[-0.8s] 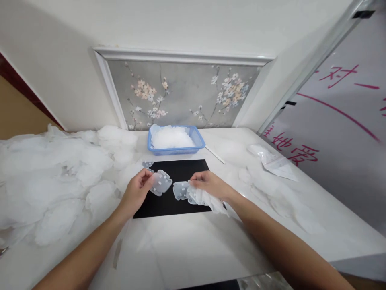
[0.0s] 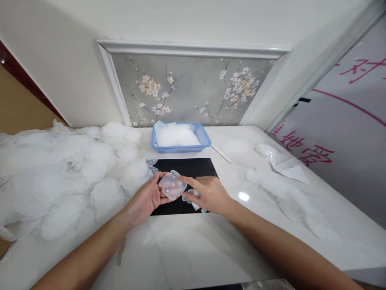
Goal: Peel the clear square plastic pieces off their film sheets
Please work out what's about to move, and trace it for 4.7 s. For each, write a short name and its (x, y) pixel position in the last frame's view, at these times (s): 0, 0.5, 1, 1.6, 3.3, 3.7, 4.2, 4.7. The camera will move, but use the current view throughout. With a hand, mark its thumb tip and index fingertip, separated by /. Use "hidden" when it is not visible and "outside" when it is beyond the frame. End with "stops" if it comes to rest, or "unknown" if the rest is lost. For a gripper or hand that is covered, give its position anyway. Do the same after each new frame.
clear square plastic piece: (173, 185) (151, 177) (151, 177) hidden hidden hidden hidden hidden
clear square plastic piece: (191, 197) (185, 189) (189, 191) (165, 190) (166, 190) (167, 180) (171, 172) (171, 172)
bunch of white film sheets: (211, 205) (221, 206) (225, 206) (190, 137) (183, 137) (257, 138) hidden hidden
blue plastic basket: (180, 139) (180, 139) (180, 139) (180, 139) (176, 139) (234, 137) hidden hidden
left hand: (159, 172)/(171, 174) (146, 184)/(159, 181) (149, 187)/(149, 193) (162, 178)/(161, 178) (161, 187)/(167, 182) (165, 177)/(168, 175) unknown
right hand: (184, 192)/(179, 179) (193, 188)/(191, 194) (198, 189)/(196, 194) (176, 124)/(185, 132) (191, 133)/(193, 135) (276, 143)/(273, 142) unknown

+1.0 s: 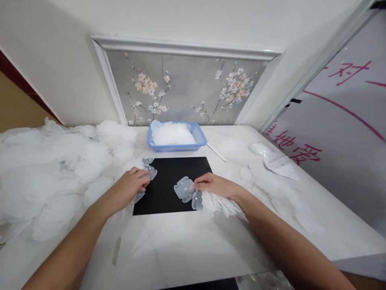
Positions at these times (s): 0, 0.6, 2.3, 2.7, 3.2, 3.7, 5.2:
clear square plastic piece: (185, 189) (161, 189) (162, 189) (163, 179) (167, 172) (167, 172) hidden
bunch of white film sheets: (220, 204) (186, 136) (179, 137) (250, 138) hidden hidden hidden
blue plastic basket: (176, 137) (176, 137) (172, 138) (228, 136) hidden hidden (316, 255)
left hand: (144, 186)/(144, 192) (158, 177)/(157, 178) (157, 186)/(162, 181) (161, 176)/(163, 174) unknown
right hand: (193, 187)/(191, 192) (172, 123)/(181, 131) (187, 132)/(189, 135) (268, 142)/(265, 142) unknown

